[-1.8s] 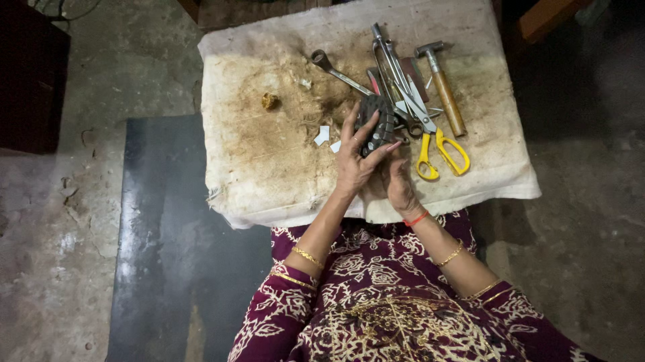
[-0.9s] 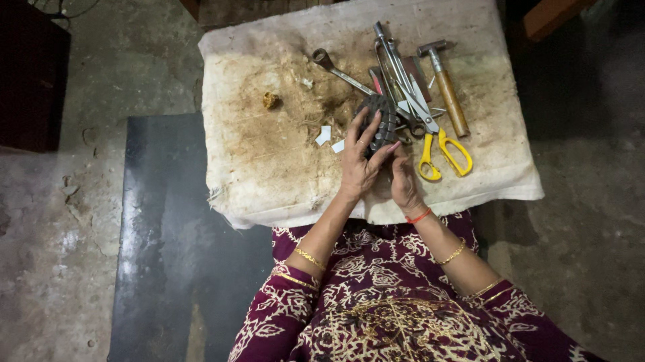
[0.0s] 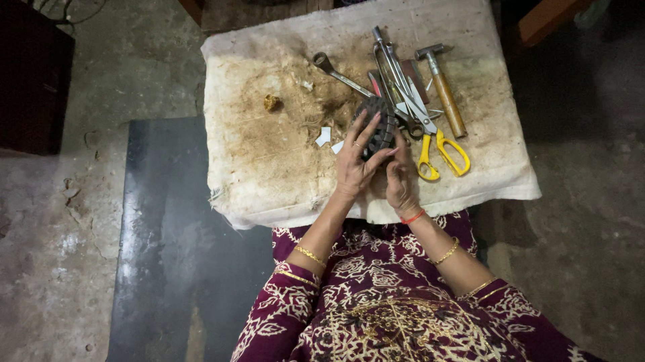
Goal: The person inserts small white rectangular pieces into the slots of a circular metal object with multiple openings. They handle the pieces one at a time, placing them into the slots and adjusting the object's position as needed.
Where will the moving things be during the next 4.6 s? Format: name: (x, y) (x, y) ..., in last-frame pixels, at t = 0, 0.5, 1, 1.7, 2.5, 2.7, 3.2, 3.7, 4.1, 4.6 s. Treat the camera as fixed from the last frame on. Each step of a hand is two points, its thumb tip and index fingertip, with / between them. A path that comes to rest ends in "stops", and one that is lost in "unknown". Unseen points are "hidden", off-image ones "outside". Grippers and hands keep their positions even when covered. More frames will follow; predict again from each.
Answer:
right hand: (394, 165)/(394, 126) (401, 157)/(392, 126) (402, 154)/(390, 128) (397, 162)/(392, 132) (399, 155)/(391, 128) (399, 153)/(389, 127) (398, 153)/(391, 127) (391, 161)/(383, 141) (384, 162)/(392, 137) (387, 168)/(396, 133)

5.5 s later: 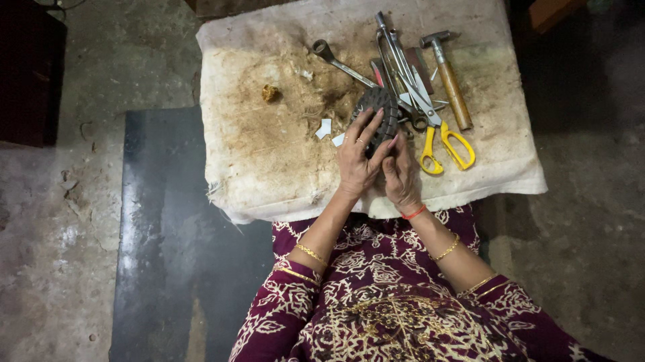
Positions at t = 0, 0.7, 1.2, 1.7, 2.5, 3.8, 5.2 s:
left hand: (393, 143)/(379, 113) (392, 142)/(379, 113) (343, 136)/(330, 107) (341, 119)/(324, 93) (330, 107)/(318, 90) (322, 106)/(314, 94) (346, 139)/(327, 123)
right hand: (387, 158)/(395, 125) (388, 155)/(384, 134) (424, 121)/(422, 101) (384, 121)/(395, 105) (376, 110)/(389, 95) (397, 126)/(394, 114) (393, 123)/(386, 104)

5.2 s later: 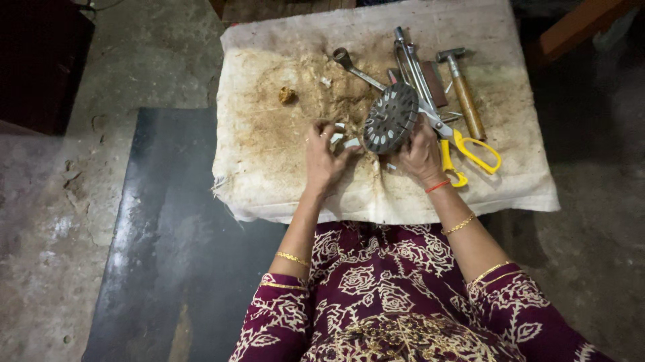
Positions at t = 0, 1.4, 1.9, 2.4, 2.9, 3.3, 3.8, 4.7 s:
small white rectangular piece: (352, 144) (348, 147) (345, 145) (343, 139) (376, 145) (379, 152) (383, 157) (387, 164)
left hand: (357, 147)/(340, 130) (353, 151)/(344, 148) (348, 150)/(343, 150) (345, 145)/(345, 138) (375, 151)/(374, 140) (377, 159)/(376, 147) (378, 158)/(380, 151) (386, 159)/(387, 157)
right hand: (405, 136)/(399, 116) (408, 133)/(415, 111) (410, 124)/(419, 106) (415, 128)/(427, 105) (383, 166)/(386, 140) (382, 169)/(386, 145) (383, 162)/(390, 152) (389, 168)/(389, 160)

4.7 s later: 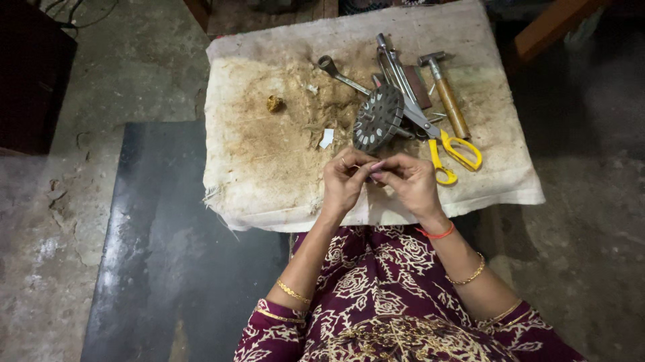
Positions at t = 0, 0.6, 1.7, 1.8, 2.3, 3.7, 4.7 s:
round slotted metal stator: (379, 119) (378, 123) (366, 110) (359, 106) (353, 105) (386, 115) (385, 113)
small white rectangular piece: (376, 171) (391, 153) (375, 106) (366, 101) (360, 97) hidden hidden
left hand: (374, 166)/(376, 164) (379, 168)/(360, 128) (373, 129)/(347, 94) (362, 127)/(341, 92) (358, 123)/(346, 102) (370, 144)/(378, 104) (380, 146)/(380, 112)
right hand: (378, 175)/(378, 166) (395, 158)/(396, 154) (379, 105)/(383, 105) (371, 102)/(376, 101) (366, 97)/(368, 96) (396, 137)/(397, 120) (382, 153)/(399, 116)

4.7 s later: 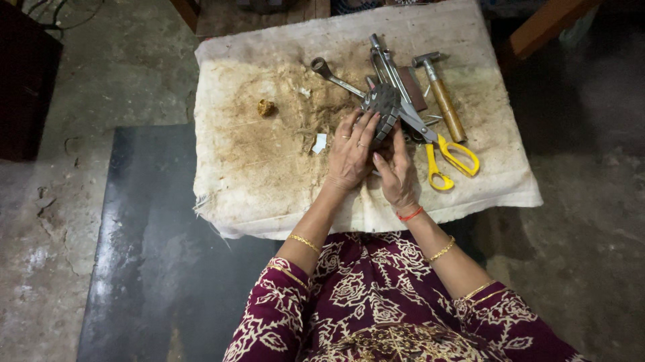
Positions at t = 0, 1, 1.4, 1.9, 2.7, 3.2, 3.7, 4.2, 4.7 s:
right hand: (377, 155)/(394, 118) (377, 158)/(392, 119) (389, 148)/(394, 121) (397, 127)/(402, 115) (397, 138)/(395, 125) (391, 144)/(398, 122) stops

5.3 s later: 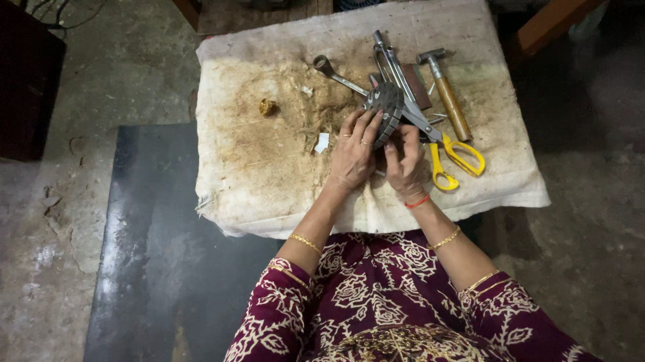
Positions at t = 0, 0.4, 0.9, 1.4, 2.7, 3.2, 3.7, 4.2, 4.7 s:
left hand: (376, 141)/(378, 112) (375, 142)/(383, 110) (379, 143)/(385, 109) (378, 143)/(383, 110) (370, 147)/(375, 117) (363, 155)/(331, 127) (374, 152)/(366, 128) (370, 153)/(369, 128) (367, 153)/(369, 128)
right hand: (389, 142)/(395, 129) (388, 139)/(397, 118) (389, 141)/(397, 117) (388, 140)/(397, 117) (387, 141)/(388, 133) (400, 131)/(399, 120) (387, 138)/(384, 133) (383, 142)/(383, 137) (384, 142)/(382, 132)

